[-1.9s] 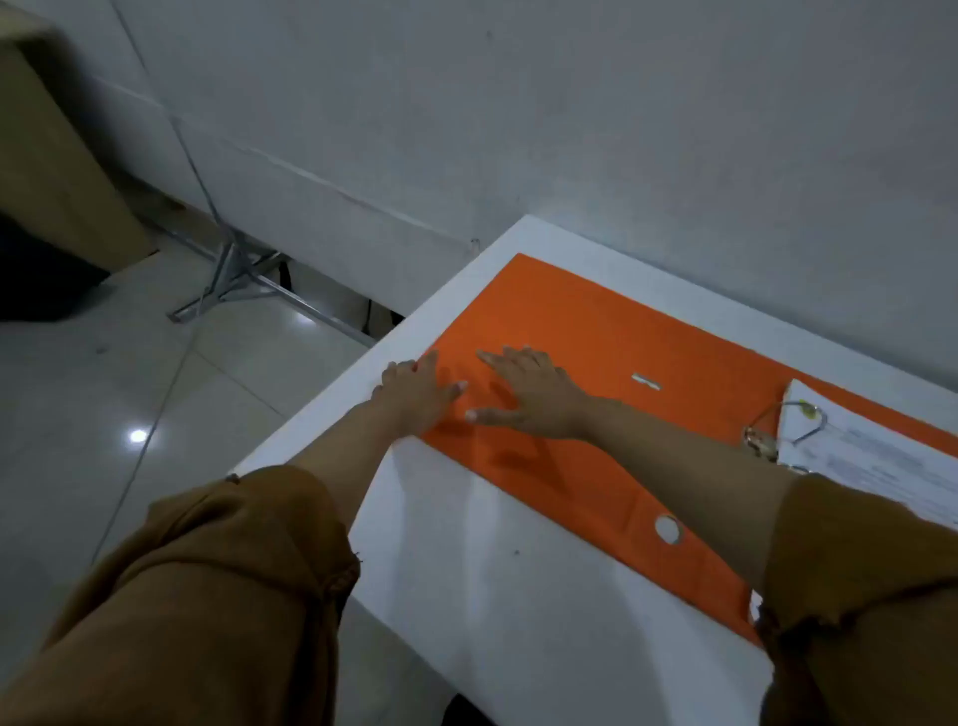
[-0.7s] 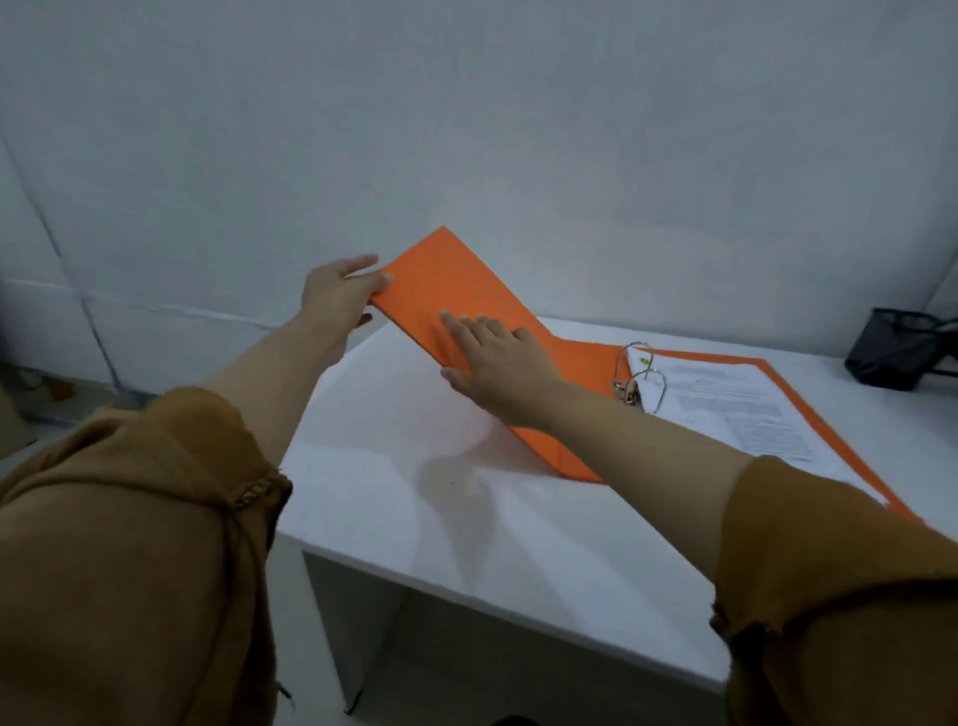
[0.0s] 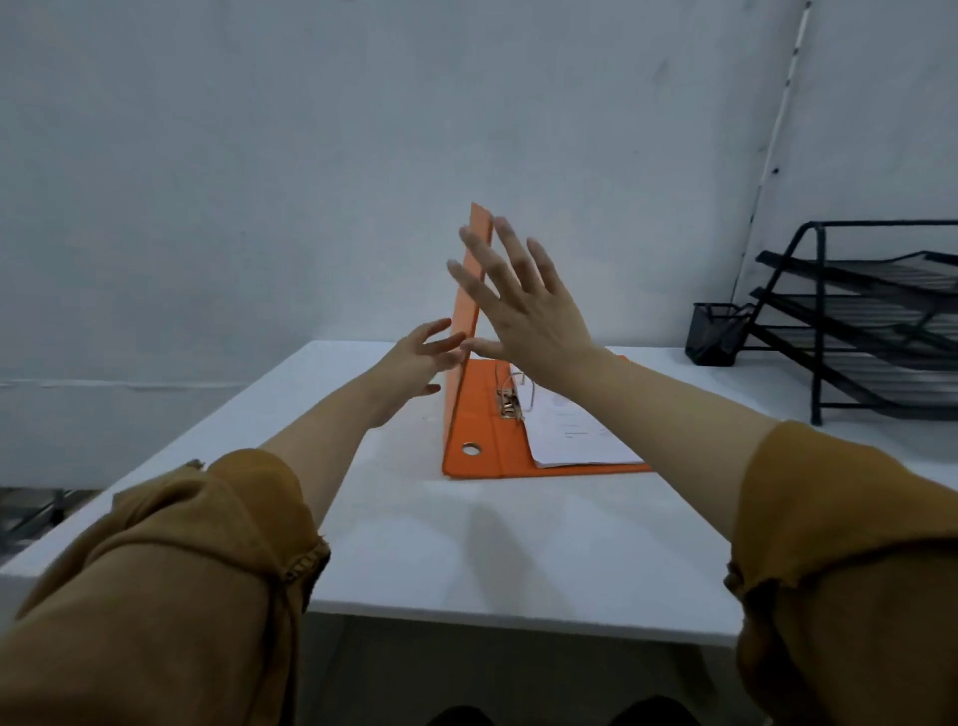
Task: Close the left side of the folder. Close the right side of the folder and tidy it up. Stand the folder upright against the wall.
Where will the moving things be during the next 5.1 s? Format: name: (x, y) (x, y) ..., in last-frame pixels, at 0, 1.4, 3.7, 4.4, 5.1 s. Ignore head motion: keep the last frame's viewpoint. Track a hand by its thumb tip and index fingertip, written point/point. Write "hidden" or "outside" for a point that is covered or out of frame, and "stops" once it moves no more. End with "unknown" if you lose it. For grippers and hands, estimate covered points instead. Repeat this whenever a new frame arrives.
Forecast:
orange lever arch folder: (501, 412) (593, 400) (585, 400) (566, 390) (564, 394)
left hand: (467, 350)/(453, 321) (587, 439)/(579, 402) (545, 374)/(541, 371) (545, 375)/(536, 373) (518, 380)/(479, 371)
right hand: (468, 351)/(464, 264) (627, 448)/(619, 411) (572, 364)/(582, 376) (567, 394)/(570, 373) (573, 392)/(578, 374)

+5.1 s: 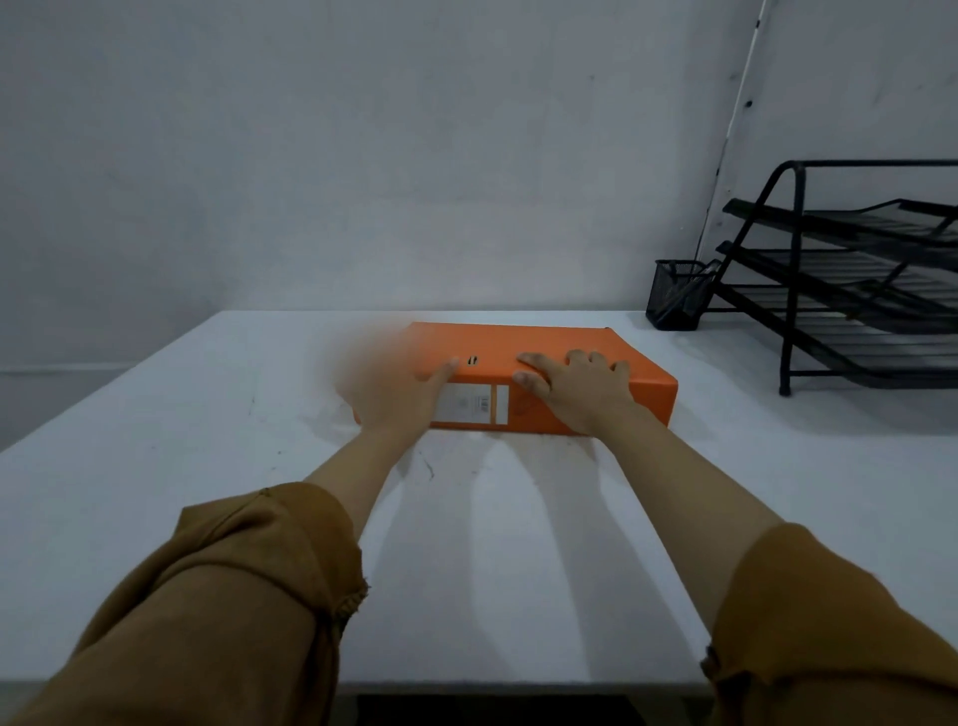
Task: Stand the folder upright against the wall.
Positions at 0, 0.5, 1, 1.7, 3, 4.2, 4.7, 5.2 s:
orange lever arch folder: (509, 374) (510, 371) (485, 305) (567, 283) (446, 274) (86, 262) (103, 251) (126, 242)
left hand: (453, 359)/(409, 348) (422, 353)/(393, 348) (449, 183)/(420, 153) (635, 181)/(657, 54) (427, 289)/(405, 249) (125, 389)/(87, 357) (137, 364)/(118, 343) (138, 346)/(113, 331)
right hand: (519, 373)/(527, 349) (520, 375)/(529, 347) (507, 282)/(513, 278) (600, 305)/(580, 298) (463, 305)/(474, 280) (138, 378)/(157, 351) (149, 367)/(177, 334) (165, 356)/(186, 338)

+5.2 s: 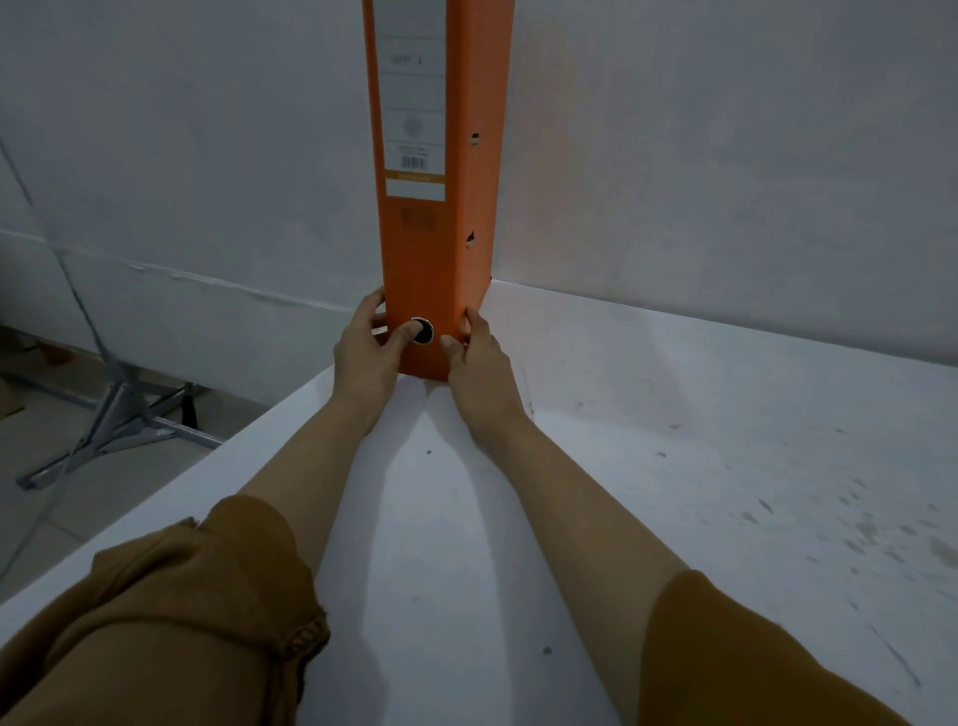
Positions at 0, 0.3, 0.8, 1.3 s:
orange lever arch folder: (442, 172) (444, 175) (447, 168) (457, 145)
left hand: (417, 308)/(388, 283) (412, 301)/(385, 273) (414, 307)/(388, 268) (464, 382)/(407, 342)
right hand: (442, 326)/(457, 305) (443, 320)/(463, 302) (445, 334)/(461, 313) (523, 403)/(525, 372)

